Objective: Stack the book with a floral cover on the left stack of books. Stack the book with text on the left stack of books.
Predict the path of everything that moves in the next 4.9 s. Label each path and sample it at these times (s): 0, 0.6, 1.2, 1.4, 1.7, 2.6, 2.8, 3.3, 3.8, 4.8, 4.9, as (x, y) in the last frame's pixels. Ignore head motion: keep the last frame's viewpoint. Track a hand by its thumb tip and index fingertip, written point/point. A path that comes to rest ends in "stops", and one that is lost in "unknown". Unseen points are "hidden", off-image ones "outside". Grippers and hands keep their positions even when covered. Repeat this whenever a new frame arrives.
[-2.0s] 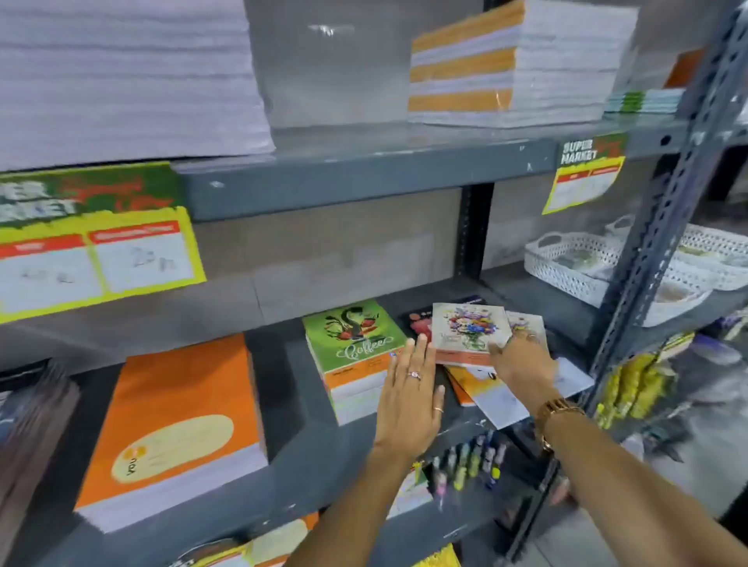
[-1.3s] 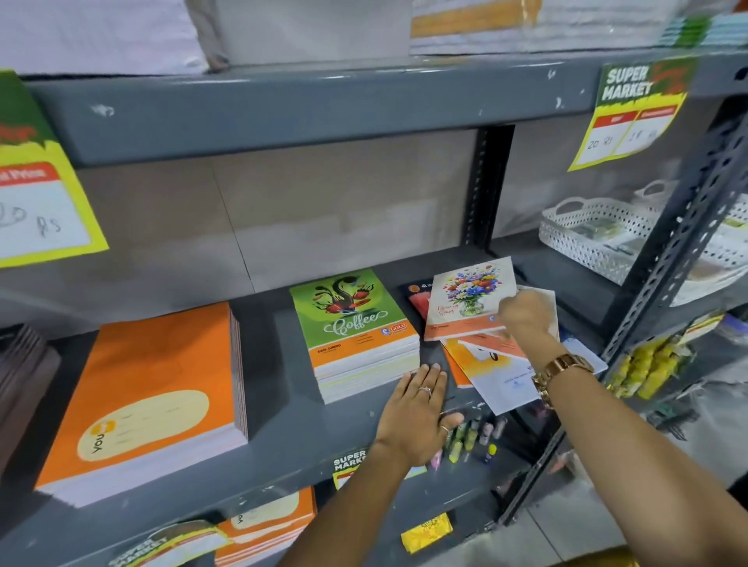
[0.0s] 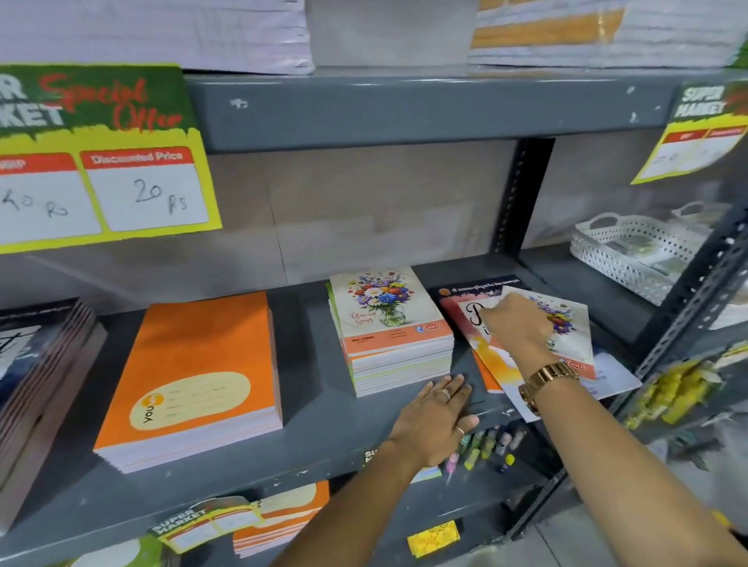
floral cover notebook: (549, 331) (543, 326) (535, 295) (513, 265) (436, 267) (393, 304) stops
"Present is a gift, open it" book: (503, 351) (503, 351) (503, 351) (503, 351) (503, 351) (529, 340) (536, 342) (537, 339) (570, 290) (156, 349) (88, 366)
left hand: (479, 417)/(468, 377) (512, 415)/(491, 366) (499, 421)/(471, 372) (480, 428)/(452, 375) (453, 446)/(436, 385) (514, 398)/(488, 362) (513, 378)/(497, 356) (506, 379)/(490, 351) (514, 357)/(514, 366) (140, 401)/(139, 410) (79, 416)/(81, 418)
right hand: (489, 313)/(502, 315) (528, 340)/(588, 350) (567, 301)/(584, 304) (556, 273)/(569, 279) (476, 280)/(481, 283) (541, 323)/(556, 325) (568, 355)/(591, 351) (589, 345)/(617, 341) (650, 284)/(646, 293) (287, 343)/(290, 344) (243, 359)/(226, 354)

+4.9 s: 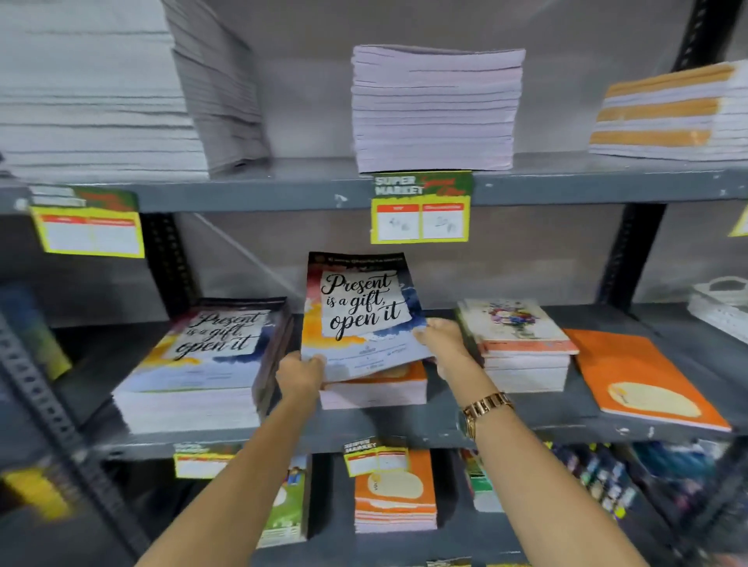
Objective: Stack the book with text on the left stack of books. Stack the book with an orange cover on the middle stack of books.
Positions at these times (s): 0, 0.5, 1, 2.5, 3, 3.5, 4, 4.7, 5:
"Present is a gift, open it" book: (363, 313) (212, 323) (194, 342) (206, 343) stops
orange cover notebook: (639, 376) (639, 376) hidden (636, 367) (642, 364) (607, 287) (439, 294) (367, 340) (366, 340)
left hand: (320, 356)/(317, 360) (148, 361)/(152, 362) (127, 362)/(126, 372) (603, 368)/(598, 376) (623, 392)/(627, 384) (568, 317)/(575, 310) (403, 331)/(405, 328) (329, 365)/(324, 372) (340, 361)/(338, 345)
right hand: (417, 338)/(410, 331) (265, 356)/(263, 353) (233, 367)/(244, 367) (660, 384)/(686, 384) (692, 391)/(695, 398) (659, 309)/(660, 314) (478, 302)/(478, 309) (398, 356)/(409, 358) (399, 352)/(399, 333)

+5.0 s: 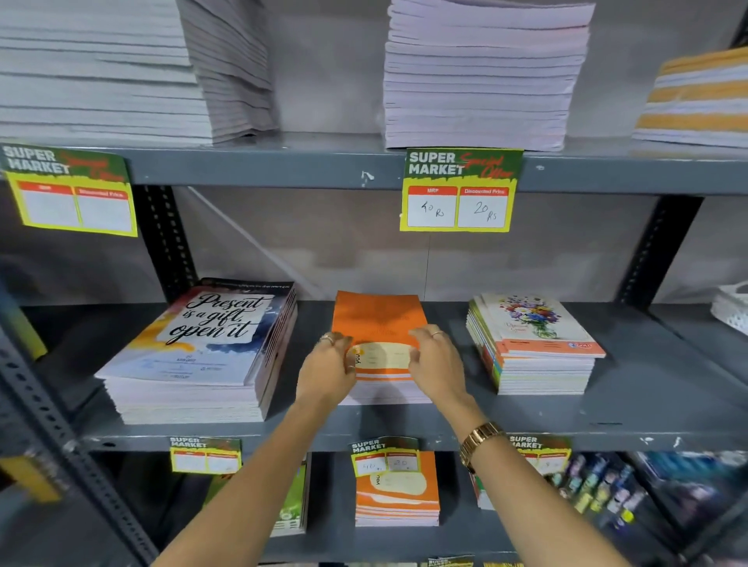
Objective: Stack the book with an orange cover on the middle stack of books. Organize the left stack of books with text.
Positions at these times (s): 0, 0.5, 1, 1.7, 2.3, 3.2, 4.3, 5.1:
"Present is a gift, open it" book: (207, 330) (207, 330) (207, 330) (207, 330) (209, 329) (218, 327) (224, 330) (224, 327)
left hand: (351, 355)/(349, 338) (349, 375)/(358, 349) (347, 374)/(357, 347) (350, 374)/(356, 346) (213, 391)/(202, 347) (152, 383)/(163, 358) (158, 384)/(166, 367) (153, 381)/(164, 357)
right hand: (414, 347)/(414, 327) (404, 374)/(408, 349) (408, 378)/(406, 349) (405, 368)/(407, 345) (264, 376)/(266, 343) (222, 371)/(222, 344) (227, 376)/(224, 349) (232, 379)/(234, 351)

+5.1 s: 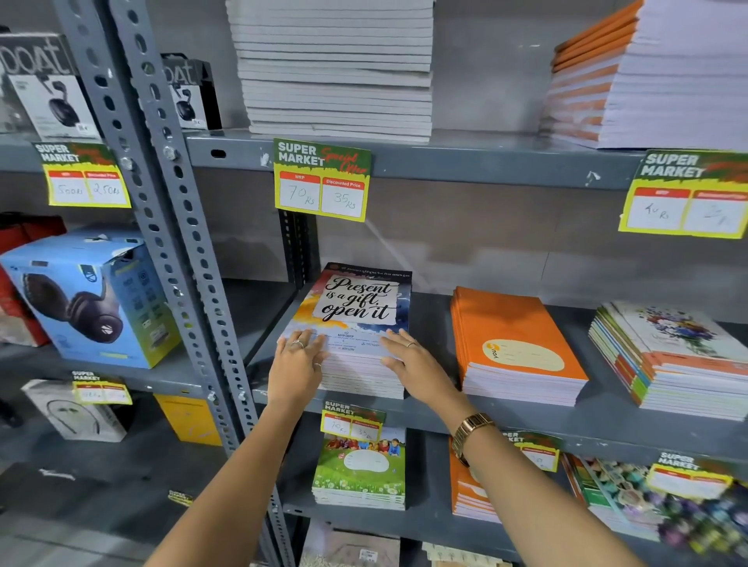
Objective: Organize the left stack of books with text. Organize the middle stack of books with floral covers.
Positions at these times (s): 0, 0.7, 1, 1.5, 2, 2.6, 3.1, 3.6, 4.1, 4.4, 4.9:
floral cover notebook: (684, 337) (684, 337) (684, 337) (684, 337) (684, 337) (675, 337) (663, 337) (661, 339) (661, 338) (665, 339) (668, 339)
left hand: (316, 350)/(321, 330) (311, 352)/(321, 334) (312, 352)/(320, 335) (370, 352)/(356, 325) (573, 359)/(562, 347) (686, 352)/(650, 328) (706, 364)/(650, 323) (697, 376)/(653, 330) (694, 378)/(651, 332) (692, 372)/(655, 330) (689, 373)/(656, 342)
right hand: (384, 357)/(381, 332) (389, 357)/(382, 331) (390, 356)/(382, 330) (450, 341)/(447, 302) (697, 370)/(683, 346) outside (733, 354)/(714, 357) (736, 354)/(716, 351) (737, 352)/(711, 351) outside/(742, 342) (742, 374)/outside

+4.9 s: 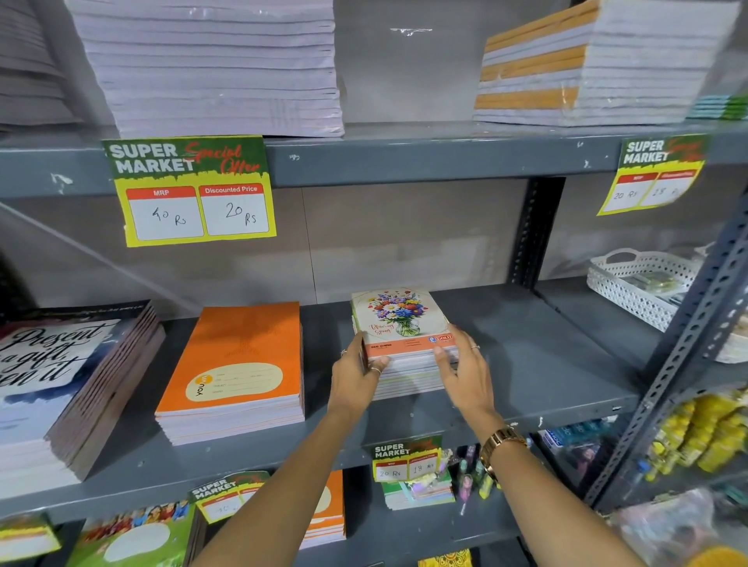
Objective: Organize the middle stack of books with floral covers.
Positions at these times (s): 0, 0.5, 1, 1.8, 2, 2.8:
left hand: (389, 360)/(369, 332) (395, 368)/(372, 336) (385, 371)/(366, 335) (378, 361)/(388, 323) stops
right hand: (439, 346)/(451, 324) (438, 346)/(454, 321) (439, 348)/(455, 323) (439, 352)/(431, 340) stops

